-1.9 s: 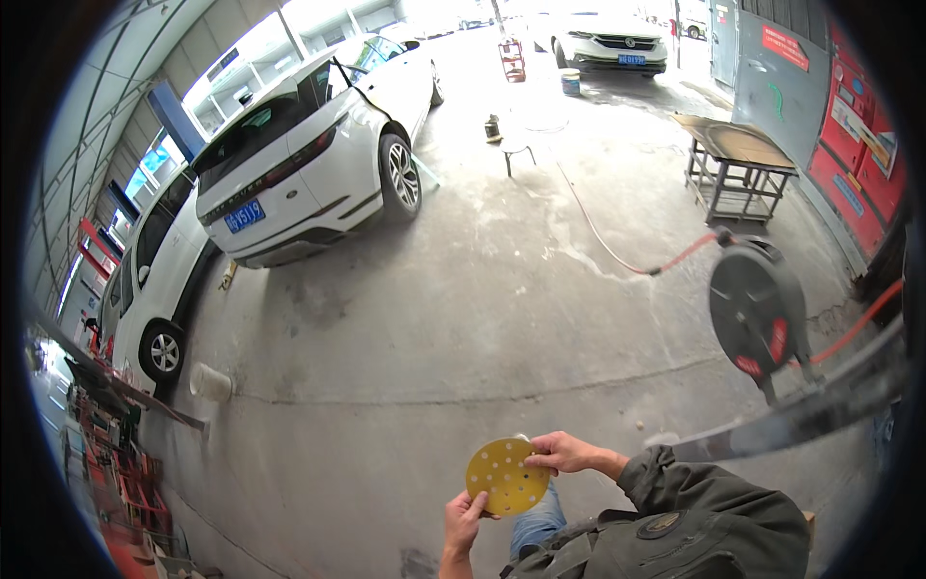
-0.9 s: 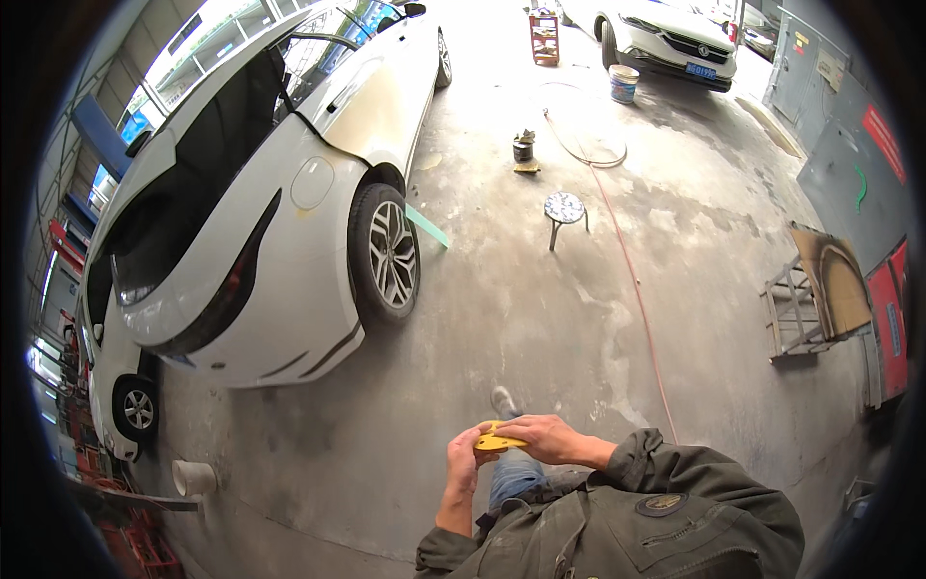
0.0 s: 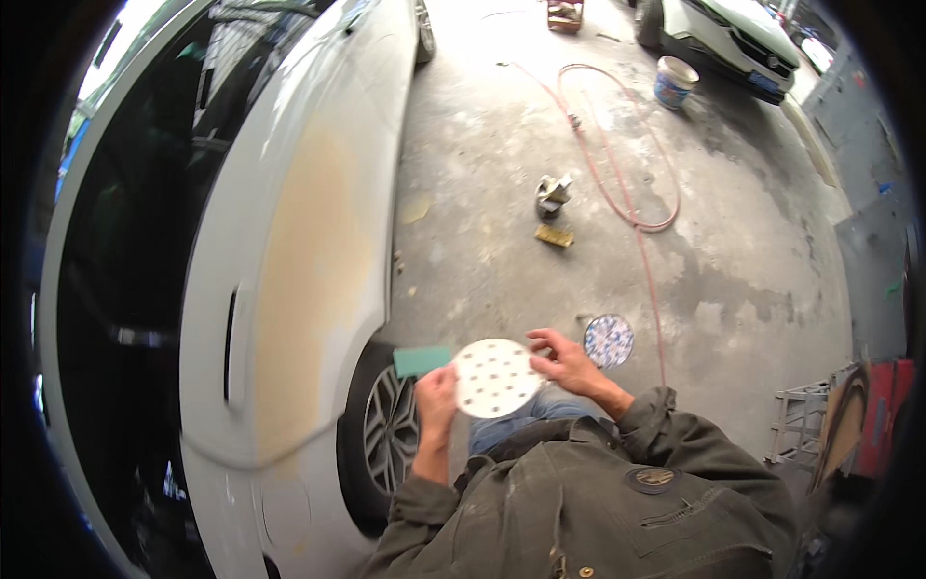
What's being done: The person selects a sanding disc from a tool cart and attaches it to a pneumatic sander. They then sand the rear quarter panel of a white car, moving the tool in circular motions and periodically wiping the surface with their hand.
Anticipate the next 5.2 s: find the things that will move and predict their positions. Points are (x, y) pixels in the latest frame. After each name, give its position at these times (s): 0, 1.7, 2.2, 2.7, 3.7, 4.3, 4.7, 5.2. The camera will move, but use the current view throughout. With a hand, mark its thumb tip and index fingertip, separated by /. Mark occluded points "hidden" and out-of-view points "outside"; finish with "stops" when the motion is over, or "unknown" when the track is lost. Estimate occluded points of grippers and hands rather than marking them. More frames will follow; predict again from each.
bright yellow sanding disc with white back: (496, 378) (519, 127) (524, 112) (532, 41) (572, 33) (580, 57) (584, 183) (595, 159)
red air hose: (619, 181) (619, 181) (594, 179) (605, 61) outside (622, 63) (582, 114) (609, 79)
black air blow gun with red nozzle: hidden (566, 128) (570, 121) (541, 62) (582, 38) (583, 71) (587, 198) (611, 196)
left hand: (454, 364)/(459, 377) (559, 114)/(570, 116) (561, 112)/(562, 113) (536, 47)/(539, 55) (569, 4)/(582, 11) (572, 44)/(571, 44) (554, 35)/(551, 34) (571, 33)/(568, 28)
right hand: (535, 362)/(529, 340) (525, 144)/(523, 149) (523, 123)/(523, 122) (548, 61)/(543, 63) (602, 76)/(591, 75) (593, 94)/(582, 89) (587, 213)/(571, 209) (592, 178)/(588, 183)

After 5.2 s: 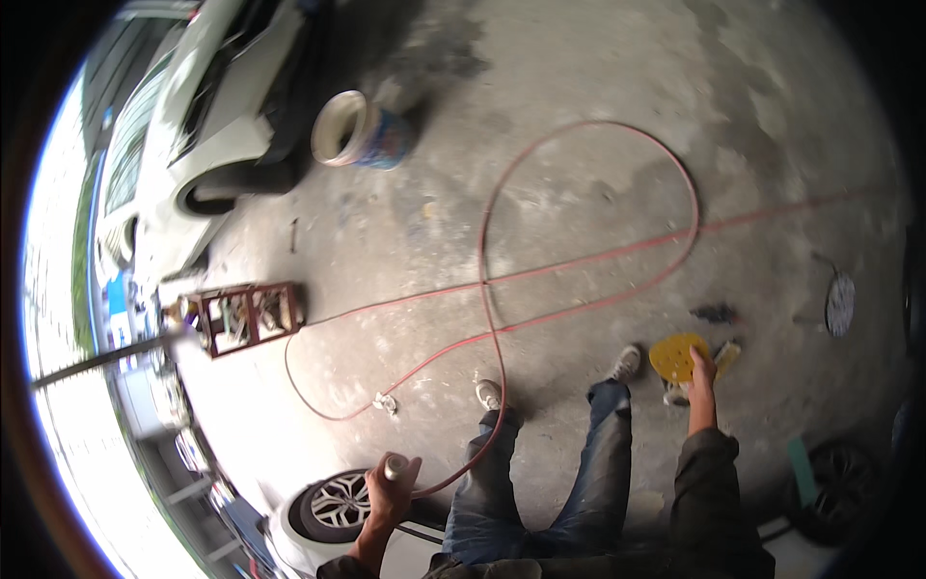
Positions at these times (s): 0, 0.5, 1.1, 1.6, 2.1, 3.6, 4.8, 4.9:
bright yellow sanding disc with white back: (677, 358) (284, 393) (170, 334) (175, 312) stops
pneumatic orbital sander: hidden (194, 324) (194, 324) (192, 325) (178, 327) (193, 344) (179, 351) (176, 349)
red air hose: (496, 340) (333, 430) (312, 377) (281, 337) (271, 317) (287, 387) (268, 384) (265, 382)
left hand: (413, 460)/(402, 468) (258, 474)/(263, 478) (239, 402)/(242, 406) (200, 357)/(202, 360) (197, 354)/(200, 355) (194, 353)/(206, 348) (175, 348)/(190, 350) (172, 347)/(187, 350)
right hand: (688, 347)/(684, 346) (322, 362)/(324, 351) (187, 319)/(184, 317) (201, 316)/(194, 313) (180, 317)/(185, 321) (180, 344)/(189, 338) (176, 333)/(181, 327) (175, 333)/(180, 326)

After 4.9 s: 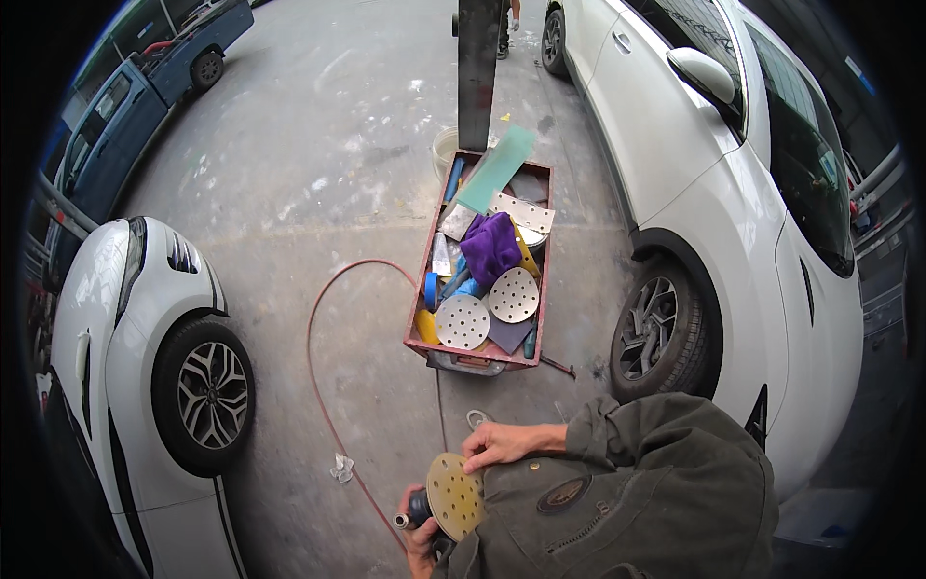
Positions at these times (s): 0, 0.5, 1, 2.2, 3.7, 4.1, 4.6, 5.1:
bright yellow sanding disc with white back: (512, 295) (512, 295) (512, 295) (458, 303) (413, 534) (402, 572) (396, 574) outside
worn pale yellow sanding disc: (456, 496) (459, 471) (428, 368) (453, 329) stops
pneumatic orbital sander: (428, 508) (441, 503) (409, 514) hidden hidden hidden outside outside
red air hose: (365, 489) (385, 513) (454, 505) hidden hidden hidden outside outside
left hand: (435, 519)/(421, 487) (431, 497)/(422, 481) (398, 519)/(392, 512) unknown
right hand: (464, 470)/(476, 468) (478, 458)/(502, 456) (463, 357)/(470, 367) (497, 333)/(475, 308) (419, 519)/(411, 505) (401, 553)/(393, 546) (395, 556)/(388, 550) (403, 568)/(398, 560)

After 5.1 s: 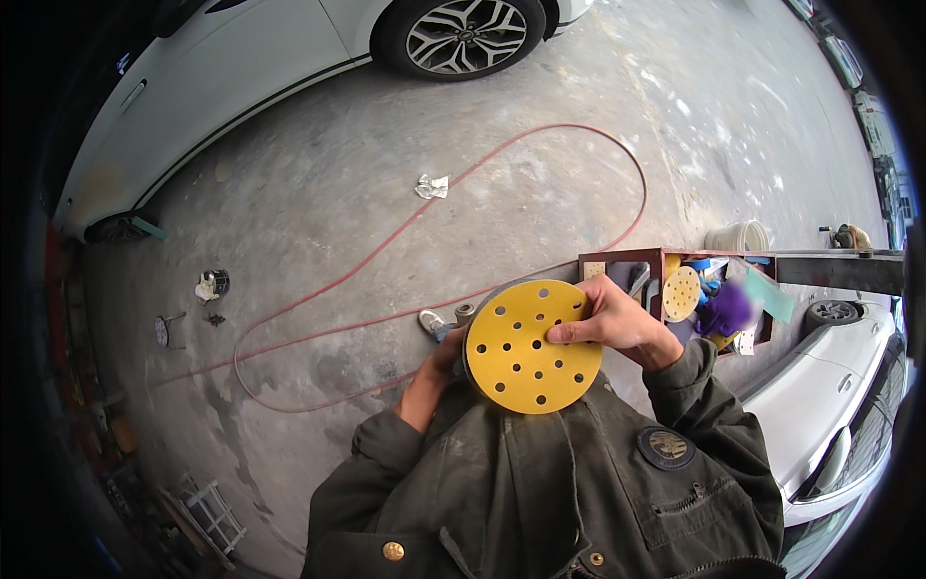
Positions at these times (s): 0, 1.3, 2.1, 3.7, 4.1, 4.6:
bright yellow sanding disc with white back: (534, 346) (372, 329) (212, 290) (114, 381) (114, 385) (85, 351)
pneumatic orbital sander: (521, 352) (390, 338) (211, 303) (112, 374) (112, 376) (83, 342)
red air hose: (365, 262) (280, 285) (170, 318) (118, 435) (75, 405) (79, 367)
left hand: (467, 325)/(496, 326) (362, 341)/(383, 324) (193, 309)/(199, 294) (103, 469)/(107, 469) (59, 412)/(61, 411) (76, 358)/(78, 354)
right hand: (550, 338)/(537, 322) (381, 332)/(390, 250) (203, 289)/(218, 302) (110, 376)/(113, 372) (109, 376)/(113, 368) (81, 343)/(85, 334)

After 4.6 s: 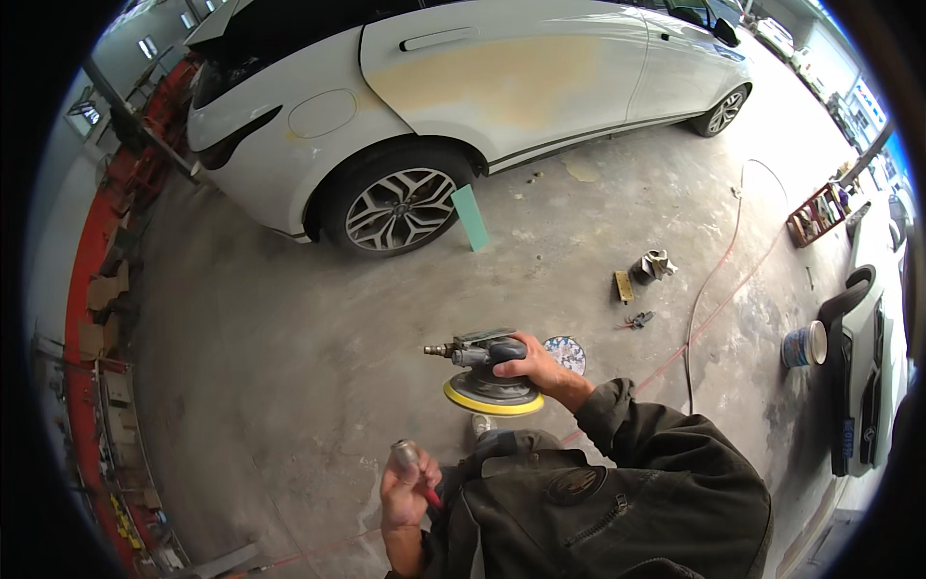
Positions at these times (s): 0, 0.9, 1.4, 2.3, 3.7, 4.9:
bright yellow sanding disc with white back: (492, 405) (332, 208) (435, 151) (566, 178) (539, 149) (486, 166)
pneumatic orbital sander: (491, 371) (319, 235) (420, 175) (572, 191) (546, 163) (499, 175)
red air hose: (431, 495) (283, 259) (361, 189) (440, 269) (481, 198) (452, 228)
left hand: (404, 463)/(409, 445) (278, 267)/(293, 260) (364, 199)/(369, 193) (380, 276)/(373, 275) (523, 177)/(528, 179) (484, 193)/(491, 196)
right hand: (495, 371)/(486, 345) (310, 259)/(316, 233) (417, 203)/(421, 163) (578, 184)/(584, 197) (547, 148)/(558, 156) (501, 162)/(508, 166)

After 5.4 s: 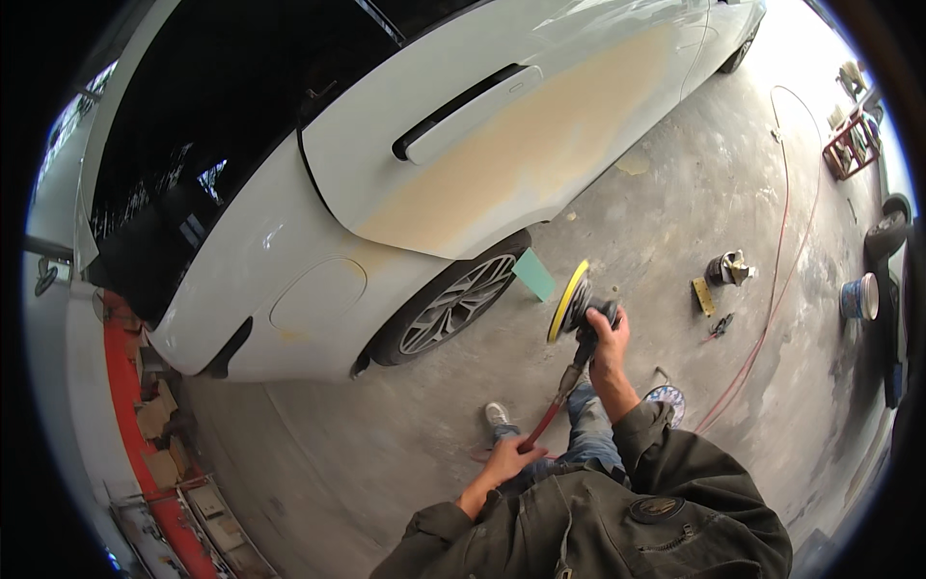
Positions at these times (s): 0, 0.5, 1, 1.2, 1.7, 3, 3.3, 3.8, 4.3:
bright yellow sanding disc with white back: (566, 300) (441, 233) (394, 236) (381, 226) (392, 217) (461, 201) (429, 228) (393, 232) (397, 236)
pneumatic orbital sander: (587, 311) (464, 260) (414, 262) (400, 256) (410, 248) (482, 225) (447, 253) (411, 260) (412, 265)
red air hose: (541, 427) (463, 412) (458, 423) (453, 427) (459, 424) (479, 399) (471, 421) (460, 434) (464, 443)
left hand: (541, 449)/(534, 451) (448, 466)/(443, 483) (454, 470)/(451, 490) (456, 466)/(454, 487) (461, 463)/(458, 484) (470, 459)/(465, 480) (465, 467)/(460, 488) stops
right hand: (590, 312)/(602, 302) (459, 278)/(487, 253) (407, 284)/(430, 254) (398, 285)/(418, 252) (405, 277)/(427, 243) (472, 237)/(502, 216) (436, 274)/(458, 247) (404, 285)/(420, 257) (406, 296)/(422, 264)

